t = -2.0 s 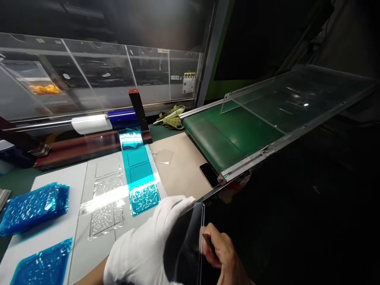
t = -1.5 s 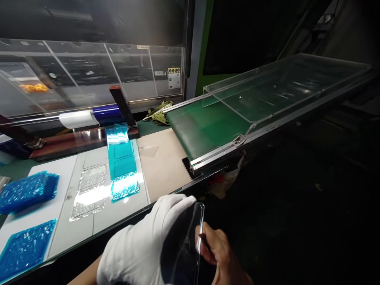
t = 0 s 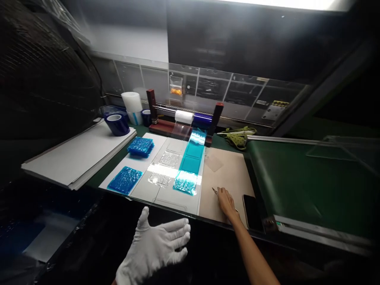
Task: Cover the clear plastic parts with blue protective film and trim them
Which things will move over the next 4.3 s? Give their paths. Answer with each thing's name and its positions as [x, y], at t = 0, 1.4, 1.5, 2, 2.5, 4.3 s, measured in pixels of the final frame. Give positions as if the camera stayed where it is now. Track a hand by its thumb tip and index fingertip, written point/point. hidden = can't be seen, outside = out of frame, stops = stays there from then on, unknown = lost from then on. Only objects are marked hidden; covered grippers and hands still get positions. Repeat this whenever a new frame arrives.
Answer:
craft knife: [223, 199] hidden hidden hidden hidden [189, 168]
clear plastic part: [166, 234] [175, 149] stops
right hand: [221, 196]/[217, 190] [174, 147]/[176, 137] [174, 148]/[176, 137] [192, 141]/[198, 138] [212, 177]/[216, 177] [183, 167]/[181, 171]

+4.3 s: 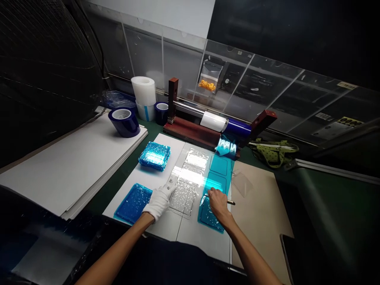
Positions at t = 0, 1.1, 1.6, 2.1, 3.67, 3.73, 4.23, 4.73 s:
craft knife: [222, 199] [201, 227] [223, 239] [225, 238] [220, 197] [218, 204] [201, 199] [215, 209]
clear plastic part: [183, 198] [213, 210] stops
clear plastic part: [190, 175] [190, 175] [190, 175] [190, 175] [190, 175] [190, 175] [190, 178] [217, 184]
left hand: [170, 194]/[174, 188] [174, 194]/[178, 196] [224, 172]/[218, 173] [218, 166]/[213, 163] [178, 170]/[181, 168] [178, 174]/[179, 172] [183, 182]/[183, 177] unknown
right hand: [213, 195]/[209, 200] [205, 226]/[205, 230] [234, 227]/[230, 232] [234, 223]/[231, 229] [214, 180]/[212, 182] [212, 185]/[211, 187] [203, 192]/[202, 196] [222, 201]/[220, 205]

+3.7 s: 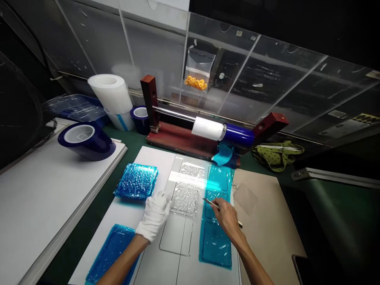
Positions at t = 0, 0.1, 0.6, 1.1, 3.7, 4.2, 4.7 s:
craft knife: [221, 211] [220, 220] [201, 219] [219, 229] [246, 229] stops
clear plastic part: [185, 198] [185, 198] [185, 202] [218, 206] stops
clear plastic part: [245, 198] [245, 198] [245, 198] [245, 198] [245, 198] [253, 198] outside
small clear plastic sprue: [235, 188] [235, 188] [235, 188] [235, 188] [235, 188] [250, 192] outside
clear film strip: [191, 176] [191, 176] [191, 176] [191, 176] hidden hidden [188, 232]
left hand: [169, 201]/[172, 195] [169, 206]/[170, 201] [177, 214]/[176, 206] unknown
right hand: [214, 205]/[212, 207] [213, 212]/[211, 215] [202, 226]/[201, 229] [228, 238]/[225, 239] [252, 205]/[249, 199] [254, 189]/[250, 189] outside

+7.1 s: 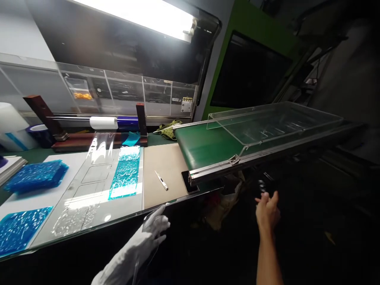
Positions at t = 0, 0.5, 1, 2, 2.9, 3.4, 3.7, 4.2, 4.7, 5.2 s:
craft knife: [162, 180] [162, 181] [160, 179] [154, 268] [175, 198] [169, 183] stops
clear plastic part: [150, 241] [81, 262] [94, 268] [126, 283] [118, 266] [78, 256] [82, 240] [74, 222] [84, 193] [88, 195]
left hand: [143, 229]/[160, 210] [35, 268]/[114, 229] unknown
right hand: [275, 199]/[275, 194] [161, 183]/[162, 183] [150, 177]/[150, 178] outside/[136, 283] [164, 202]/[165, 203] [126, 205]/[130, 181] [59, 262]/[75, 200] [73, 230]/[62, 196] [86, 195]/[87, 172] [89, 194]/[88, 175]

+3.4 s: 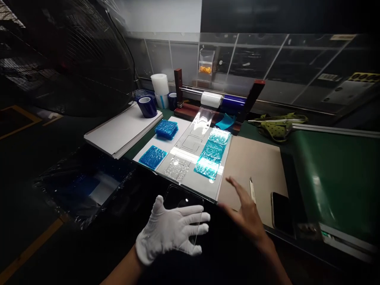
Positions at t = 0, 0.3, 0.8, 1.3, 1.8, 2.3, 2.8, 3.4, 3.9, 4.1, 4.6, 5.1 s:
craft knife: [252, 192] [252, 192] [252, 192] [252, 192] [252, 192] [252, 192] [254, 180] [220, 158] [216, 155] [231, 161] [228, 175] [225, 172]
clear plastic part: [208, 167] [208, 167] [208, 167] [208, 167] [208, 167] [208, 167] [208, 167] [208, 167] [208, 167] [208, 167] [209, 168] [212, 177]
clear plastic part: [183, 215] [186, 202] [180, 178] [184, 155] stops
left hand: [161, 197]/[204, 209] [175, 183]/[191, 185] [175, 167]/[164, 149] [173, 171]/[149, 156] [170, 175]/[148, 161] [171, 174]/[153, 159] [189, 168]/[191, 162] [202, 165]/[201, 157] [196, 165]/[200, 155] [196, 165]/[199, 155] [211, 182]/[205, 161] [206, 181]/[207, 162]
right hand: [221, 200]/[230, 177] [179, 218]/[195, 175] [180, 186]/[182, 159] [186, 159]/[192, 142] [187, 158]/[190, 143] [234, 170]/[243, 169] [253, 180]/[252, 182] [214, 155]/[213, 158] [212, 154]/[209, 156] [225, 160]/[224, 162] [227, 172]/[226, 178] [217, 167]/[219, 175]

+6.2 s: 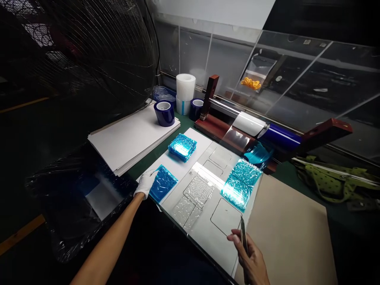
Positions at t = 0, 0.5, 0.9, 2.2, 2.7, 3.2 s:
craft knife: [245, 248] [276, 212] [251, 180] [267, 214] [263, 225] [262, 243]
clear plastic part: [237, 194] [237, 194] [237, 194] [240, 193] [245, 208] [194, 193]
left hand: [159, 170]/[157, 170] [232, 201]/[229, 191] [234, 187]/[231, 176] [236, 196]/[238, 185] [234, 216]/[234, 189] [187, 181]/[186, 181]
right hand: [237, 234]/[233, 232] [269, 204]/[267, 212] [244, 176]/[241, 179] [262, 210]/[264, 222] [255, 212]/[254, 219] [263, 231]/[253, 229]

